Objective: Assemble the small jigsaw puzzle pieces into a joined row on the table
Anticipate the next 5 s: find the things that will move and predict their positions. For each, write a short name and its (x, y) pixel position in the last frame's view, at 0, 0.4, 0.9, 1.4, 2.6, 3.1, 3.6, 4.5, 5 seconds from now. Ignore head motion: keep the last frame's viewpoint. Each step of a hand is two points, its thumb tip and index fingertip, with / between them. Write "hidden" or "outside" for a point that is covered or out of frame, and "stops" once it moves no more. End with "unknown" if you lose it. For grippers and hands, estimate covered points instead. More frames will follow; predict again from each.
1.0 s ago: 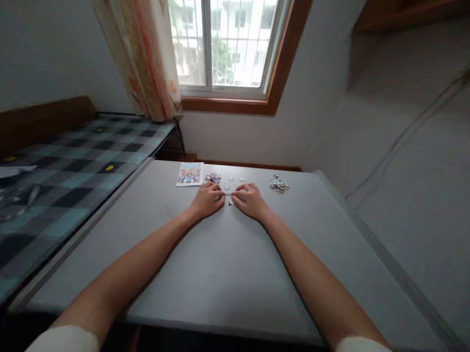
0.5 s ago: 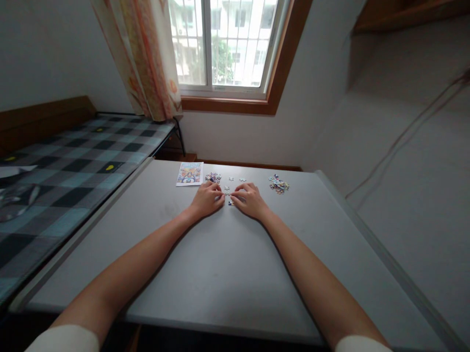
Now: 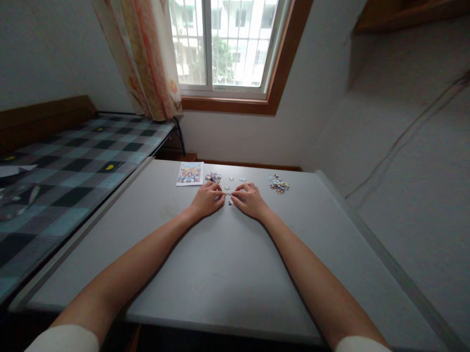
left hand: (225, 196)/(225, 198) (224, 195)/(225, 194) (224, 197)/(228, 192) (212, 189)/(212, 180) (215, 191)/(210, 189) (224, 198)/(227, 196) (224, 199)/(229, 192) stops

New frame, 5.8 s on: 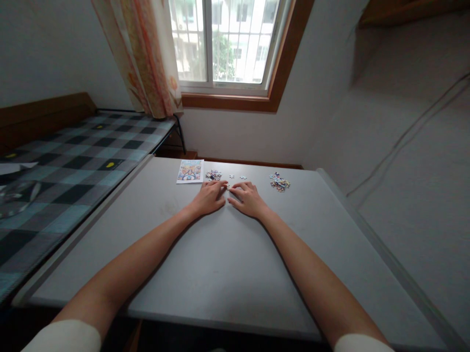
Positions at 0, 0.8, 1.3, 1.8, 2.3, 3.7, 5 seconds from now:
left hand: (222, 198)/(228, 185) (222, 197)/(228, 189) (226, 197)/(228, 198) (226, 199)/(229, 197) stops
right hand: (229, 200)/(227, 192) (232, 196)/(230, 192) (235, 193)/(234, 193) (234, 194)/(233, 195) (236, 192)/(234, 192) stops

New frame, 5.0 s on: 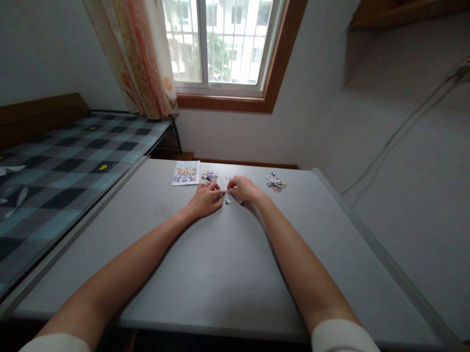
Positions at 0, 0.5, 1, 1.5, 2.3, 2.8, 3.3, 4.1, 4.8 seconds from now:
right hand: (231, 191)/(228, 191) (232, 190)/(228, 191) (235, 189)/(232, 190) (234, 191)/(228, 191) (229, 188)/(228, 187) (248, 180)/(245, 176) (254, 186)/(250, 183) (248, 191)/(251, 190) (248, 191)/(251, 191)

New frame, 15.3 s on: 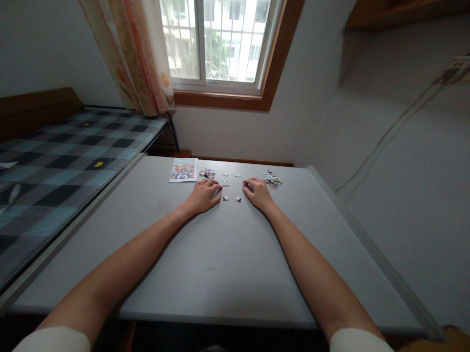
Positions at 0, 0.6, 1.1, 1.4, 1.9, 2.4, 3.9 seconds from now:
left hand: (220, 196)/(223, 189) (220, 195)/(223, 190) (220, 195)/(222, 190) (220, 195)/(222, 190) (220, 195)/(222, 190) (224, 198)/(227, 189) (206, 185)/(201, 174)

